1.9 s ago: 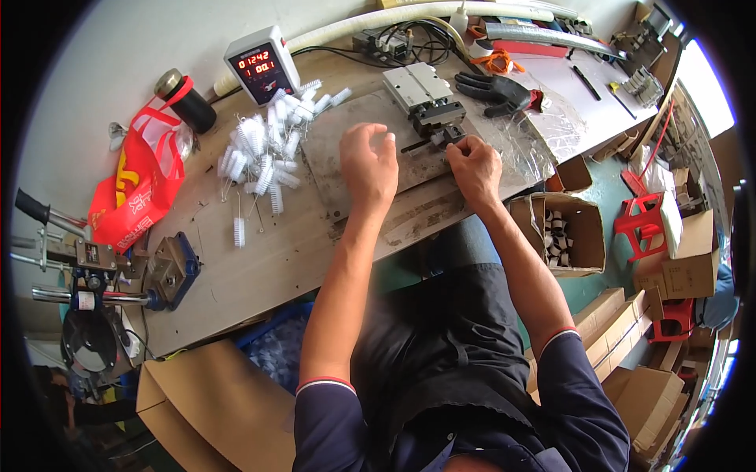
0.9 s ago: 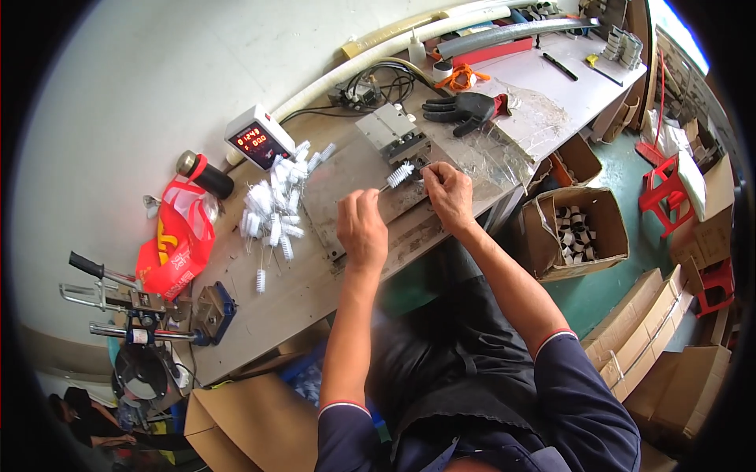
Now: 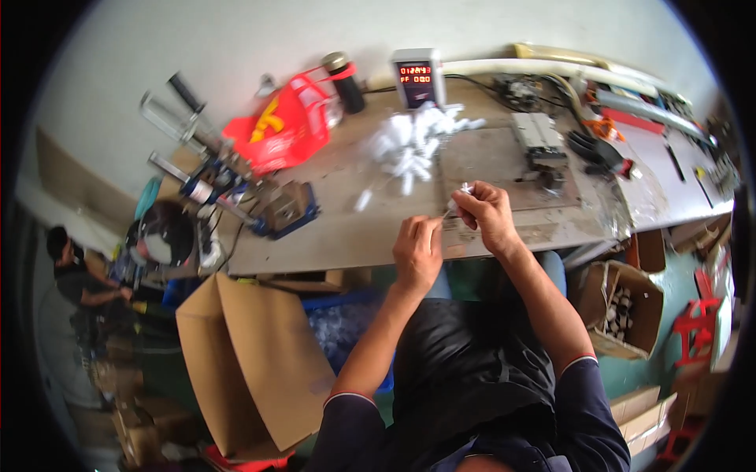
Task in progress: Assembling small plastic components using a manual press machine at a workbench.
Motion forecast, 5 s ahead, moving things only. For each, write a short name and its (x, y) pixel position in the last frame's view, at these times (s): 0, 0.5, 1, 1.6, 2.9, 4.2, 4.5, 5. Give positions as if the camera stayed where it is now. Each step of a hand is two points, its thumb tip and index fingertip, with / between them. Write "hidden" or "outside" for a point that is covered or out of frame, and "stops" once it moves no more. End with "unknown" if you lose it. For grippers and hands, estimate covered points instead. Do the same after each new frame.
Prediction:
white bristle brush with wire stem: (459, 197) (299, 220) (288, 199) (286, 199) stops
press lever with black grip: (185, 93) (185, 93) hidden hidden (269, 98) (297, 136) (295, 139) (296, 124)
left hand: (440, 225)/(439, 219) (304, 228)/(309, 224) (291, 207)/(295, 203) (286, 207)/(293, 210) stops
right hand: (456, 195)/(458, 202) (335, 214)/(339, 204) (259, 113)/(273, 104) (158, 90)/(174, 87) (274, 100)/(290, 83) (298, 140)/(319, 132) (298, 147)/(316, 139) (307, 135)/(315, 123)

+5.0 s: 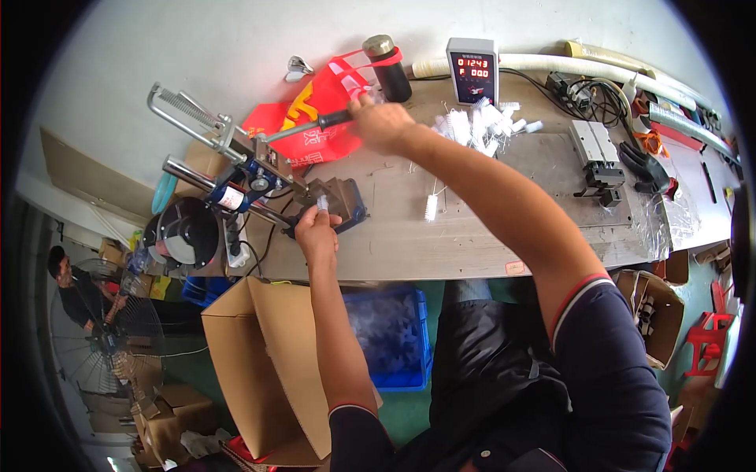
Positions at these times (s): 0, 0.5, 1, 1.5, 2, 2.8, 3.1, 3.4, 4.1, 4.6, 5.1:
white bristle brush with wire stem: (323, 204) (239, 346) hidden hidden hidden hidden hidden hidden hidden hidden hidden
press lever with black grip: (339, 117) (206, 87) stops
white bristle brush with wire stem: (431, 208) (431, 208) (425, 205) (541, 133) (543, 231) (598, 203) (593, 197) (594, 193) (597, 196) (591, 193) (585, 189)
left hand: (324, 210)/(329, 206) (247, 350)/(242, 346) (270, 344)/(260, 338) (404, 262)/(398, 248) (535, 218)/(535, 216) (558, 185)/(556, 183) (561, 192)/(560, 189) (566, 194)/(563, 191) (562, 193)/(559, 190) (575, 195)/(571, 190) (569, 201)/(574, 195)
right hand: (350, 129)/(358, 114) (400, 134)/(385, 116) (445, 188)/(446, 189) (507, 162)/(507, 159) (578, 251)/(571, 251) (602, 225)/(600, 227) (599, 215)/(598, 217) (599, 209)/(599, 212) (601, 207)/(600, 213) (602, 203)/(601, 210) (603, 196)/(602, 202)

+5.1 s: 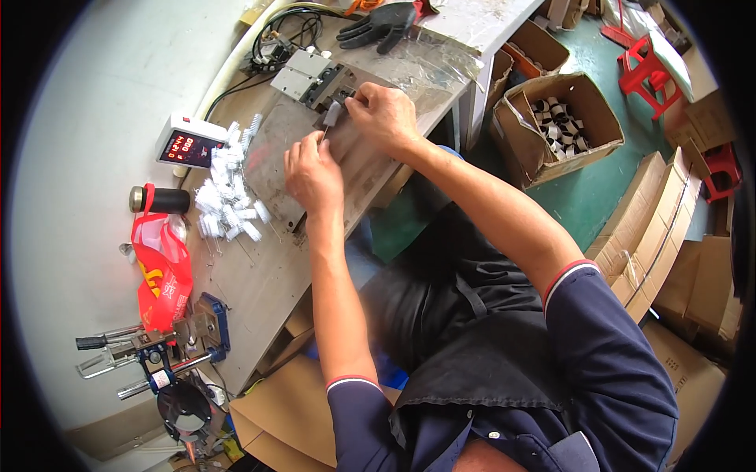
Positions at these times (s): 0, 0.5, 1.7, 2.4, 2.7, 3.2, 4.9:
white bristle brush with wire stem: (333, 114) (348, 173) hidden (284, 245) (254, 234) (268, 228) (335, 186)
white bristle brush with wire stem: hidden hidden hidden hidden (396, 205) hidden (350, 126)
left hand: (324, 144)/(320, 136) (335, 202)/(331, 197) (398, 230)/(392, 228) (297, 237)/(288, 235) (264, 227)/(254, 230) (276, 222)/(269, 226) (346, 175)/(342, 174)
right hand: (348, 102)/(359, 105) (362, 148)/(368, 146) (391, 236)/(401, 237) (403, 221)/(411, 230) (405, 224)/(408, 222) (403, 227)/(406, 222) (365, 145)/(370, 149)

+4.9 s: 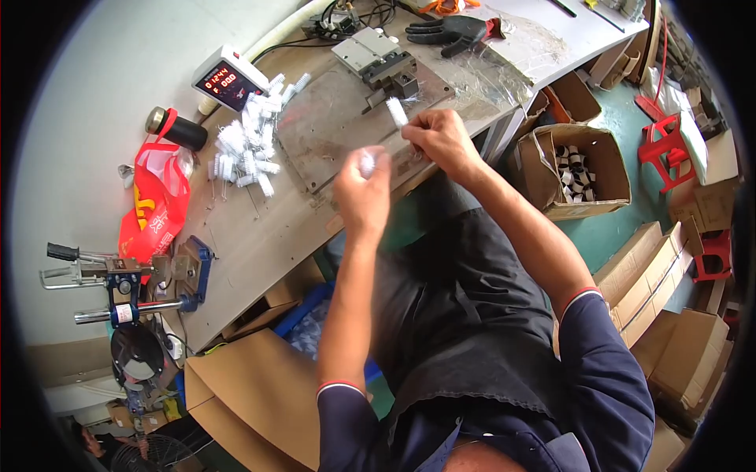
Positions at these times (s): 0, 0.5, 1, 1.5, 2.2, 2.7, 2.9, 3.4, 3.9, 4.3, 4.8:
white bristle brush with wire stem: (367, 163) (313, 132) (334, 127) (324, 129) (375, 111) (349, 133) (354, 136) (390, 134) (281, 151) (262, 160) (362, 150)
white bristle brush with wire stem: (397, 112) (399, 96) (402, 94) (398, 94) (391, 93) (385, 105) (386, 109) (389, 124) (281, 151) (262, 160) (362, 150)
left hand: (382, 155)/(376, 154) (321, 124)/(317, 122) (340, 123)/(333, 119) (328, 129)/(321, 118) (372, 116)/(367, 104) (351, 133)/(347, 122) (357, 130)/(352, 124) (373, 136)/(382, 114) (286, 155)/(276, 147) (267, 168)/(257, 164) (382, 144)/(377, 138)
right hand: (406, 134)/(409, 140) (412, 111)/(416, 115) (415, 107)/(419, 111) (408, 99)/(415, 102) (402, 104)/(411, 110) (407, 102)/(406, 98) (402, 109)/(396, 100) (396, 122)/(391, 118) (393, 114)/(392, 116) (393, 116)/(392, 118) (379, 134)/(379, 141)

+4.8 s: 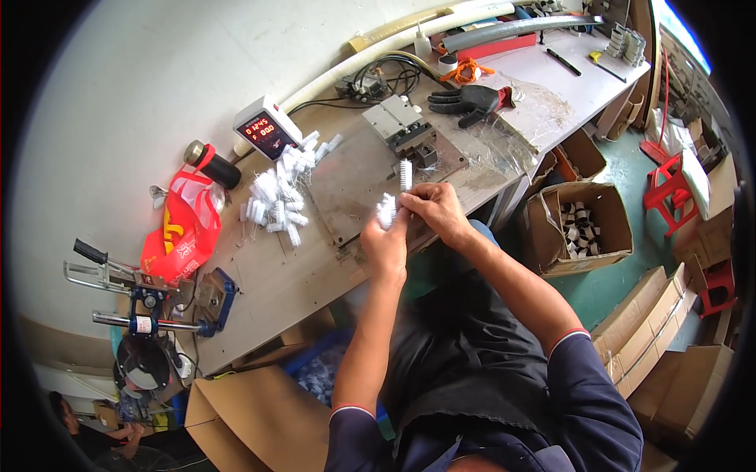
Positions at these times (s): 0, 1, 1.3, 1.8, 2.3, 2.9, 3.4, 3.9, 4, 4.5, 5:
white bristle brush with wire stem: (386, 211) (366, 189) (363, 190) (359, 191) (400, 175) (384, 189) (418, 199) (290, 229) (292, 230) (335, 224) (407, 194)
white bristle brush with wire stem: (386, 211) (366, 189) (363, 190) (359, 191) (400, 175) (384, 189) (418, 199) (290, 229) (292, 230) (335, 224) (407, 194)
white bristle brush with wire stem: (406, 176) (420, 162) (419, 162) (416, 161) (413, 160) (409, 170) (418, 181) (290, 229) (292, 230) (335, 224) (407, 194)
left hand: (405, 207)/(400, 201) (371, 186)/(363, 182) (368, 189)/(361, 183) (365, 193)/(357, 186) (396, 181)/(392, 171) (379, 187)/(378, 179) (400, 194)/(405, 175) (295, 230)/(283, 228) (298, 233)/(285, 231) (333, 226)/(327, 214) (389, 198)/(398, 183)
right hand: (403, 198)/(402, 204) (430, 177)/(435, 180) (428, 176)/(433, 179) (421, 168)/(431, 175) (422, 166)/(432, 172) (422, 169)/(422, 164) (422, 180)/(420, 178) (416, 172)/(417, 175) (417, 173)/(417, 175) (408, 184)/(405, 175) (431, 200)/(434, 199)

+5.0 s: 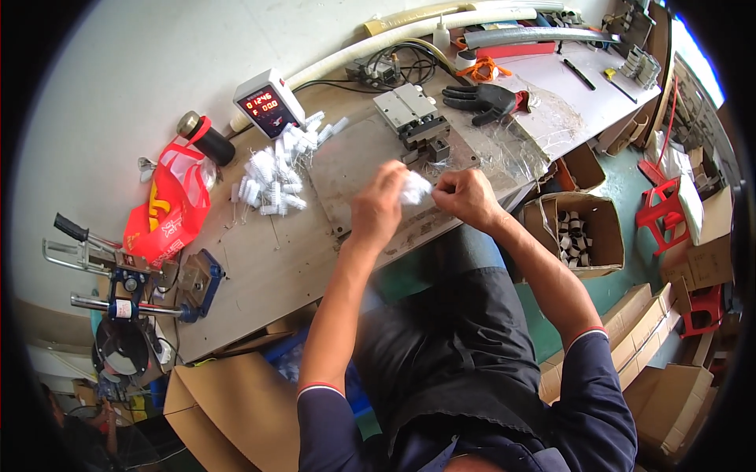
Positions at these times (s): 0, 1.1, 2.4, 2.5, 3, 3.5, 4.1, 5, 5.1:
white bristle brush with wire stem: (415, 188) (371, 174) (410, 169) (404, 175) (390, 211) (314, 249) (185, 324) (185, 315) (184, 310)
white bristle brush with wire stem: (415, 188) (371, 174) (410, 169) (404, 175) (390, 211) (314, 249) (185, 324) (185, 315) (184, 310)
white bristle brush with wire stem: (415, 188) (371, 174) (410, 169) (404, 175) (390, 211) (314, 249) (185, 324) (185, 315) (184, 310)
white bristle brush with wire stem: (421, 185) (430, 157) (420, 156) (419, 156) (414, 179) (315, 232) (183, 322) (183, 313) (183, 308)
left hand: (395, 190)/(406, 176) (366, 177)/(366, 163) (397, 182)/(395, 164) (393, 187)/(392, 169) (378, 213)/(382, 196) (316, 249)/(317, 248) (189, 320)/(191, 320) (189, 314)/(189, 314) (189, 307)/(190, 308)
right hand: (438, 197)/(440, 195) (438, 172)/(445, 175) (437, 158)/(444, 165) (439, 157)/(444, 164) (421, 177)/(414, 169) (332, 231)/(330, 222) (241, 254)/(237, 244) (207, 280)/(204, 271) (208, 279)/(205, 269)

